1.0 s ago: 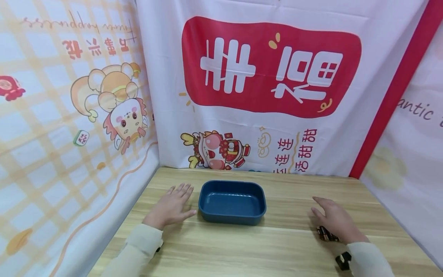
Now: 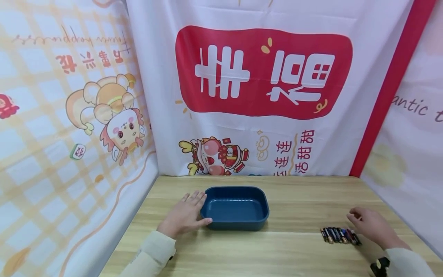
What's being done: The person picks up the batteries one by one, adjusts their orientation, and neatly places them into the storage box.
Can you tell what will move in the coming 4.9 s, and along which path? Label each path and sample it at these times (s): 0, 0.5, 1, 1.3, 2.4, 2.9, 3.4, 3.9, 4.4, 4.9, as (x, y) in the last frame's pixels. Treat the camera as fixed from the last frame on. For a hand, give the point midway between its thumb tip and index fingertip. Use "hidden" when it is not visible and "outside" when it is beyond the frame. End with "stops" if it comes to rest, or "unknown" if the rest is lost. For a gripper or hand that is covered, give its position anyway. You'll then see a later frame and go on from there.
black battery with silver tip: (355, 238) (355, 238) (355, 238) (355, 238) (357, 238) (357, 237) (356, 232) (344, 221) (327, 216) (312, 209)
right hand: (344, 214) (356, 220) (353, 225) (350, 227) (348, 233) (349, 232) (349, 226) (339, 218) (322, 212) (307, 205)

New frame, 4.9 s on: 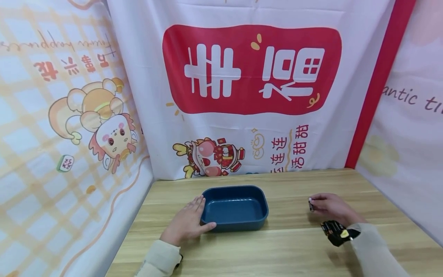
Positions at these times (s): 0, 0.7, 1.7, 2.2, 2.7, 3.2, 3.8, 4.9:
black battery with silver tip: (311, 205) (289, 201) (273, 199) (261, 198) (253, 200) (245, 202) (236, 204) (221, 210)
right hand: (305, 201) (285, 197) (267, 193) (257, 194) (248, 195) (240, 197) (231, 200) (216, 207)

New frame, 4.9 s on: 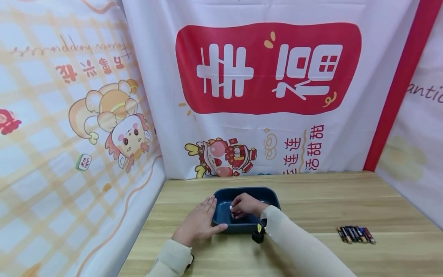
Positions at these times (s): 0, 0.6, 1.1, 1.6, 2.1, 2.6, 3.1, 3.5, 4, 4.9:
black battery with silver tip: (232, 212) (226, 214) (223, 216) (221, 217) stops
right hand: (227, 208) (222, 211) (219, 213) (218, 214) (218, 215) (222, 213) (238, 207) (252, 203) (271, 203) (308, 200)

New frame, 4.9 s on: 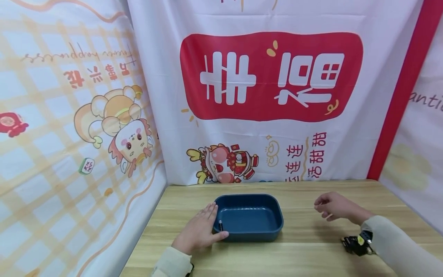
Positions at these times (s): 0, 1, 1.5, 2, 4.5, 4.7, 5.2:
red battery: (374, 246) (374, 246) (374, 246) (374, 246) (359, 230) (353, 226) (338, 223)
right hand: (311, 207) (351, 214) (359, 222) unknown

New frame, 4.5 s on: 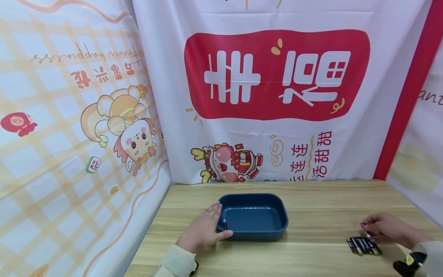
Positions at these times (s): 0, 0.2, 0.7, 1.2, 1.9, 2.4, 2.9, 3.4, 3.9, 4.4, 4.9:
red battery: (365, 230) (360, 227) (345, 223) (331, 217) (315, 211) (303, 209) (290, 206) (274, 204) (266, 206) (256, 212) (246, 218)
right hand: (358, 227) (352, 223) (337, 220) (325, 212) (308, 207) (296, 204) (283, 202) (269, 199) (261, 202) (250, 209) (241, 213)

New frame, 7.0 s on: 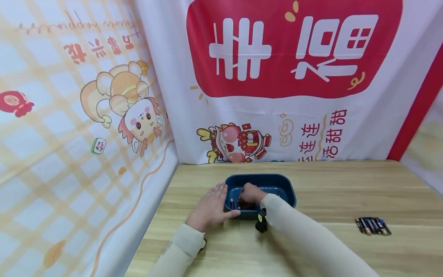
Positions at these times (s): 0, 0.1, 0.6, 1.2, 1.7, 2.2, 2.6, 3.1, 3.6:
right hand: (235, 199) (234, 200) (234, 201) (253, 191) (279, 185) (301, 188) (314, 189) (329, 191) (350, 197)

